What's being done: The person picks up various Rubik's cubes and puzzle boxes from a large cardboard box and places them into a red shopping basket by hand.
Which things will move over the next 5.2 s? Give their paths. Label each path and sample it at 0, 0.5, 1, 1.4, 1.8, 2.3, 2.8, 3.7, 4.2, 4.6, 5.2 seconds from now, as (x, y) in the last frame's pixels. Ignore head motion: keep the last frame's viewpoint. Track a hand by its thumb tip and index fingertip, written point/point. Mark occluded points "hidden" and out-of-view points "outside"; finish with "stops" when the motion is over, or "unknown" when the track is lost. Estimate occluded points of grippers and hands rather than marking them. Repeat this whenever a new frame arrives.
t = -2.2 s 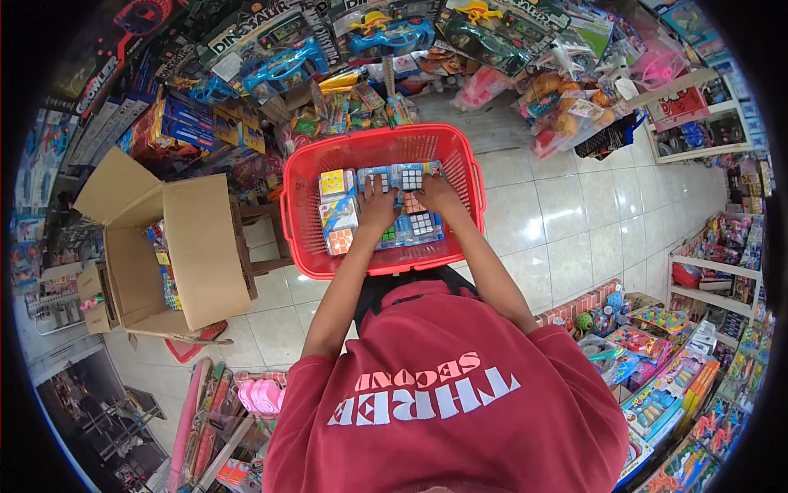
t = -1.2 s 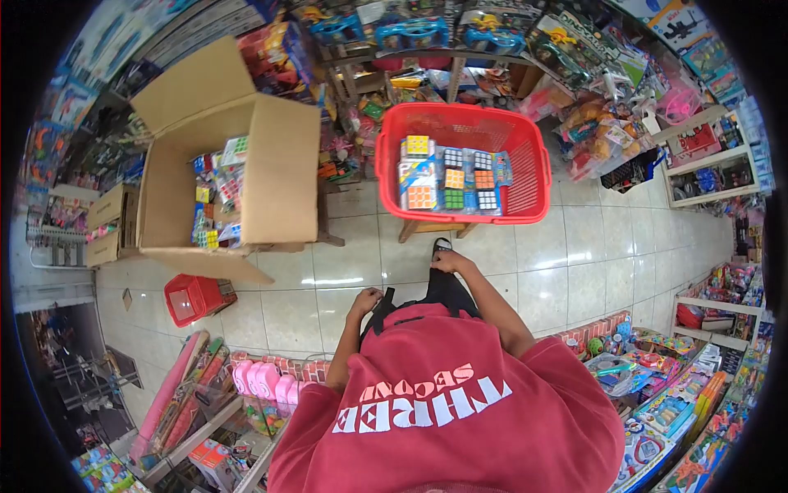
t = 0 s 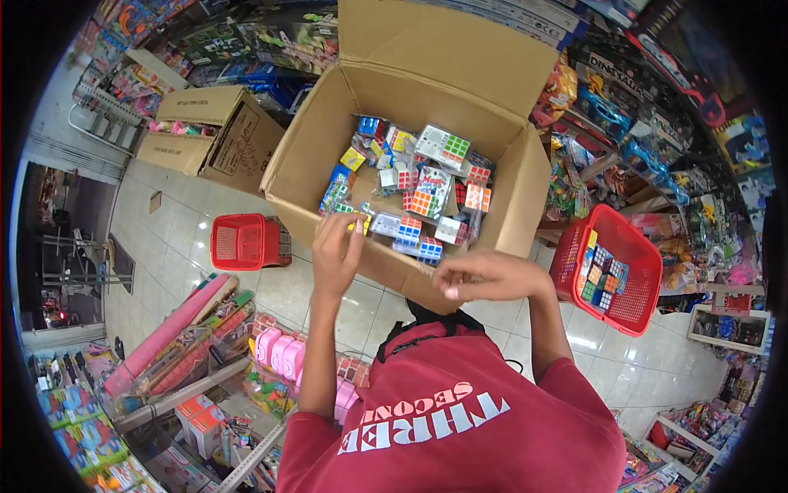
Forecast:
bunch of small wrapped puzzle cubes with orange face and white label: hidden hidden (374, 162) (362, 157) (361, 129) (352, 121) (353, 126) (384, 145) (495, 275) (556, 359) (606, 329)
small wrapped yellow-faced puzzle cube: (352, 158) (352, 151) (372, 145) (357, 144) (335, 144) (335, 144) (335, 144) (335, 144) (335, 144) (335, 144) hidden
left hand: (359, 225)/(361, 219) (349, 159)/(350, 153) (348, 156)/(354, 154) (344, 164)/(361, 138) (351, 130)/(365, 104) (345, 128)/(357, 104) (344, 134)/(358, 109) (363, 138)/(371, 114) (495, 265)/(506, 236) (563, 364)/(571, 333) (611, 330)/(611, 310)
right hand: (449, 294)/(443, 289) (384, 181)/(385, 169) (374, 181)/(374, 169) (364, 142)/(365, 153) (373, 130)/(359, 139) (347, 189)/(337, 174) (346, 196)/(331, 184) (414, 153)/(426, 146) (523, 290)/(526, 263) (572, 369)/(576, 347) (614, 343)/(614, 328)

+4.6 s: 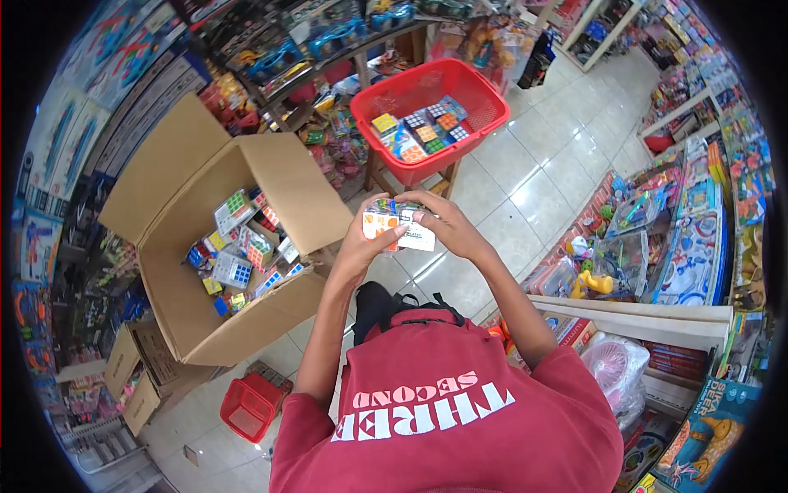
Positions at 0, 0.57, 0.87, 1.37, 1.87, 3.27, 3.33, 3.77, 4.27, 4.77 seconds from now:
bunch of small wrapped puzzle cubes with orange face and white label: (396, 227) (441, 152) (438, 121) (432, 122) (442, 139) (442, 136) (442, 136) (444, 134) (441, 101) (440, 111)
left hand: (399, 223)/(389, 197) (442, 147)/(432, 136) (436, 115)/(422, 109) (430, 129)/(423, 114) (434, 157)/(437, 146) (442, 155)/(443, 137) (442, 154)/(443, 136) (444, 154)/(436, 144) (449, 108)/(434, 93) (449, 113)/(431, 99)
right hand: (416, 215)/(402, 199) (460, 148)/(448, 141) (460, 113)/(457, 110) (439, 118)/(441, 109) (453, 142)/(447, 130) (457, 134)/(441, 126) (456, 134)/(442, 125) (460, 127)/(449, 121) (446, 99)/(433, 98) (440, 113)/(434, 104)

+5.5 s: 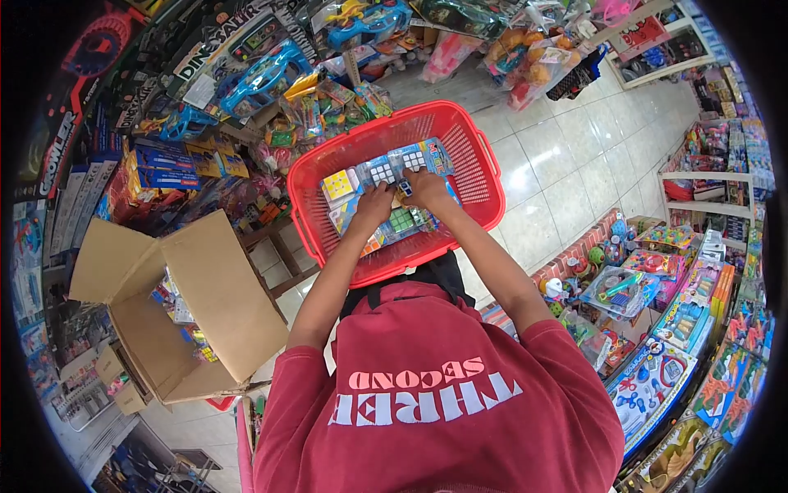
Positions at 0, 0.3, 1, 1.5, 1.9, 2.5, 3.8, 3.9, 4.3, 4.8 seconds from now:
left hand: (386, 207)/(392, 188) (386, 203)/(392, 191) (388, 208)/(391, 190) (392, 216)/(394, 188) (395, 219)/(398, 190) (404, 211)/(411, 197) (422, 233)/(419, 216) (423, 262)/(425, 255) (397, 301)/(402, 295) (366, 353)/(367, 350)
right hand: (406, 203)/(409, 173) (402, 200)/(410, 172) (402, 195)/(423, 170) (402, 200)/(418, 173) (419, 202)/(415, 181) (431, 205)/(420, 197) (441, 211)/(437, 200) (453, 221)/(447, 216) (446, 291)/(440, 291) (432, 301)/(432, 302)

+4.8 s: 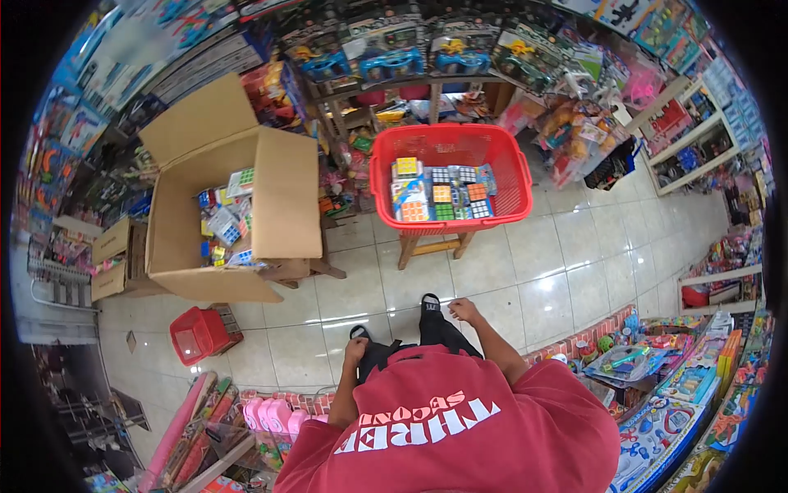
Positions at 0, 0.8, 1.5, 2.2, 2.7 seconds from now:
small wrapped yellow-faced puzzle cube: hidden (206, 227) (206, 227) (207, 217) (218, 216)
left hand: (367, 338)/(368, 339) (264, 347)/(266, 342) (173, 230)/(175, 221) (205, 236)/(210, 230) (213, 230)/(215, 217)
right hand: (448, 305)/(447, 308) (284, 339)/(288, 338) (178, 229)/(184, 227) (209, 223)/(209, 217) (209, 221)/(219, 214)

